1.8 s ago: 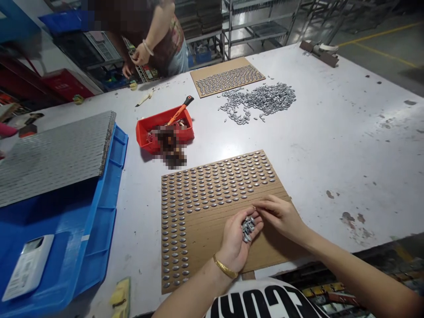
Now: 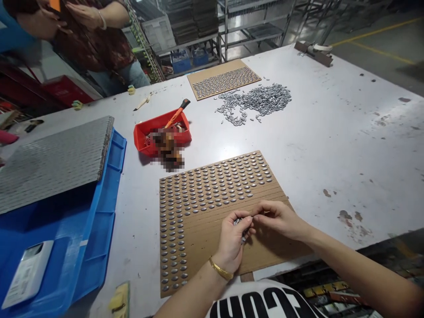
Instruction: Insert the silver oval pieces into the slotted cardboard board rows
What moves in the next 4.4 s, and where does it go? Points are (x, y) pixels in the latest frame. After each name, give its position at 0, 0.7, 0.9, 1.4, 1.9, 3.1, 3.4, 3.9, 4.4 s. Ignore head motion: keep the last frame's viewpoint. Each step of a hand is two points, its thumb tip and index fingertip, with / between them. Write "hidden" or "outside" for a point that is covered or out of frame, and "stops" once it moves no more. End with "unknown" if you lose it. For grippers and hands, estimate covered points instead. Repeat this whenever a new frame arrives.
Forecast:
handful of silver oval pieces: (242, 231) (244, 233) (243, 232) (244, 234) (244, 234) (249, 232) (251, 232) (252, 227) (251, 226)
silver oval piece: (253, 216) (254, 191) (254, 193) hidden hidden hidden hidden hidden hidden
silver oval piece: hidden hidden hidden (253, 215) (258, 195) hidden hidden hidden hidden
silver oval piece: hidden hidden hidden hidden hidden hidden (256, 218) (260, 188) hidden
left hand: (253, 218)/(250, 217) (249, 215)/(249, 211) (250, 214)/(248, 210) (253, 215)/(254, 216) (247, 220)/(248, 217) (258, 220)/(253, 218) (259, 223)/(255, 216) (255, 214)/(255, 213) (258, 211)/(256, 208)
right hand: (256, 218)/(254, 221) (261, 191)/(255, 194) (261, 196)/(254, 195) (262, 220)/(252, 220) (265, 197)/(259, 197) (262, 220)/(257, 222) (266, 220)/(258, 222) (270, 190)/(261, 191) (269, 205)/(262, 203)

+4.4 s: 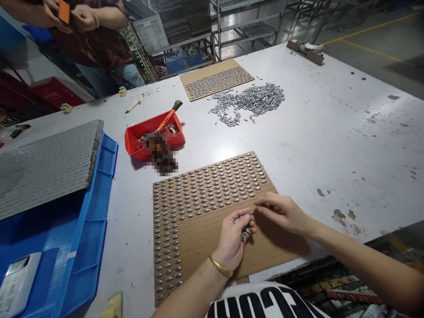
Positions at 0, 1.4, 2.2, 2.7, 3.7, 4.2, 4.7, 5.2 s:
handful of silver oval pieces: (246, 231) (249, 227) (243, 224) (249, 233) (254, 229) (257, 232) (258, 230) (257, 233)
silver oval piece: (252, 210) (263, 196) hidden hidden hidden hidden hidden hidden
silver oval piece: hidden hidden hidden hidden hidden hidden (266, 218) (268, 189)
left hand: (252, 215)/(251, 211) (255, 214)/(252, 212) (246, 212)/(248, 209) (254, 218)/(250, 216) (256, 213)/(261, 207) (264, 219)/(266, 215) (266, 216)/(264, 221) (257, 217)/(257, 216)
right hand: (263, 208)/(256, 206) (270, 201)/(263, 199) (277, 193)/(271, 191) (272, 187)/(263, 188) (262, 217)/(255, 216) (270, 223)/(256, 216) (273, 220)/(265, 222) (277, 192)/(267, 192)

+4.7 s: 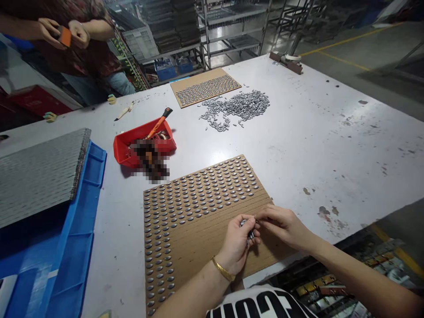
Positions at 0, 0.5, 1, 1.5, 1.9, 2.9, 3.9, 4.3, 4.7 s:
handful of silver oval pieces: (249, 232) (249, 236) (246, 237) (231, 245) (199, 289) (136, 297) (159, 291) (162, 290) (165, 293)
silver oval piece: (256, 220) (258, 191) (257, 192) hidden hidden hidden hidden hidden hidden
silver oval piece: hidden hidden hidden hidden (207, 264) (171, 240) hidden hidden hidden
silver oval piece: hidden hidden hidden hidden hidden hidden (165, 272) (182, 239) (182, 233)
left hand: (256, 218)/(255, 223) (248, 220)/(249, 219) (247, 218)/(252, 219) (235, 229)/(231, 228) (206, 265)/(206, 262) (134, 280)/(144, 273) (160, 274)/(169, 263) (162, 272)/(168, 267) (165, 273)/(172, 267)
right hand: (263, 222)/(256, 224) (266, 193)/(257, 195) (265, 192)/(257, 194) (269, 203)/(261, 201) (211, 265)/(206, 264) (177, 241)/(173, 242) (170, 275)/(169, 271) (190, 244)/(181, 241) (189, 238)/(182, 238)

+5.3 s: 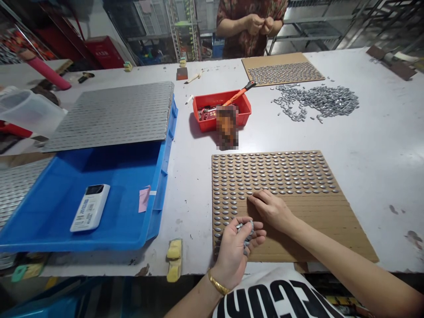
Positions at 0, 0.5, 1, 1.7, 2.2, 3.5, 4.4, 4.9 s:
handful of silver oval pieces: (246, 235) (246, 233) (255, 230) (252, 226) (258, 229) (265, 231) (277, 230) (276, 230)
silver oval piece: hidden (257, 216) (260, 198) hidden hidden hidden hidden hidden
silver oval piece: hidden hidden hidden hidden (271, 221) (272, 195) hidden hidden
silver oval piece: hidden hidden hidden hidden hidden hidden (285, 213) (276, 195)
left hand: (251, 223)/(250, 222) (254, 219)/(254, 223) (258, 221)/(256, 214) (261, 218)/(255, 214) (272, 220)/(266, 220) (264, 215)/(266, 214) (283, 209)/(282, 215) (276, 213)/(275, 215)
right hand: (257, 204)/(247, 200) (263, 217)/(258, 215) (268, 202)/(259, 202) (270, 210)/(262, 206) (277, 221)/(274, 225) (281, 199)/(272, 199) (296, 217)/(285, 215) (285, 200)/(277, 199)

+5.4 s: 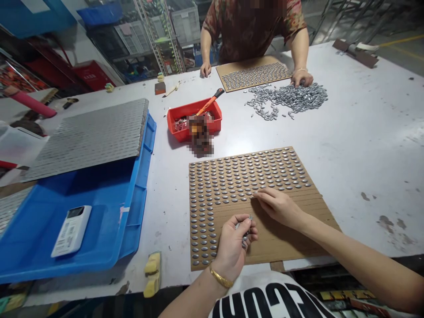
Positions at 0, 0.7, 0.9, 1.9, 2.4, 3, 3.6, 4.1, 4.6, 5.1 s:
handful of silver oval pieces: (244, 234) (255, 226) (260, 229) (259, 229) (257, 222) (263, 222) (266, 229) (268, 229) (267, 226) (271, 221)
silver oval piece: hidden (259, 210) (263, 208) (260, 195) hidden hidden hidden hidden hidden hidden
silver oval piece: hidden hidden hidden hidden hidden (275, 214) (268, 195) (267, 194) (268, 195) hidden
left hand: (251, 219)/(250, 217) (262, 213)/(263, 214) (267, 215)/(268, 213) (262, 219)/(262, 213) (255, 204)/(260, 203) (276, 213)/(270, 213) (267, 215)/(266, 213) (274, 214)/(272, 210) (276, 211)/(271, 210) (282, 208)/(276, 209)
right hand: (262, 200)/(254, 199) (269, 217)/(261, 213) (271, 211)/(264, 212) (268, 200)/(261, 201) (270, 213)/(258, 206) (280, 217)/(274, 219) (276, 198)/(268, 199) (278, 199)/(271, 202) (279, 199)/(270, 199) (287, 210)/(278, 207)

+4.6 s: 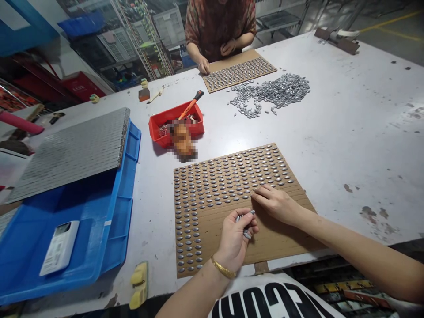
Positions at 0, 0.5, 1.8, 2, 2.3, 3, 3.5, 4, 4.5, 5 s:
handful of silver oval pieces: (246, 230) (249, 224) (251, 227) (254, 226) (260, 227) (259, 228) (261, 225) (263, 220) (269, 222) (269, 222)
silver oval piece: (252, 212) (260, 210) (260, 191) hidden hidden hidden hidden hidden hidden hidden
silver oval piece: hidden hidden hidden hidden (274, 210) (268, 189) (270, 189) hidden hidden hidden
silver oval piece: hidden hidden hidden hidden hidden hidden (267, 209) (273, 208) (281, 191) (277, 186)
left hand: (253, 214)/(250, 213) (260, 211)/(256, 211) (253, 217)/(253, 208) (257, 217)/(259, 205) (263, 215)/(265, 210) (264, 212)/(263, 209) (268, 212)/(265, 210) (275, 209)/(273, 210) (270, 212)/(270, 207) (265, 204)/(273, 207)
right hand: (262, 200)/(253, 200) (265, 212)/(258, 208) (268, 196)/(260, 196) (267, 218)/(257, 212) (282, 211)/(277, 209) (278, 195)/(268, 193) (279, 195)/(268, 193) (280, 211)/(272, 209) (291, 196)/(280, 192) (288, 193)/(277, 192)

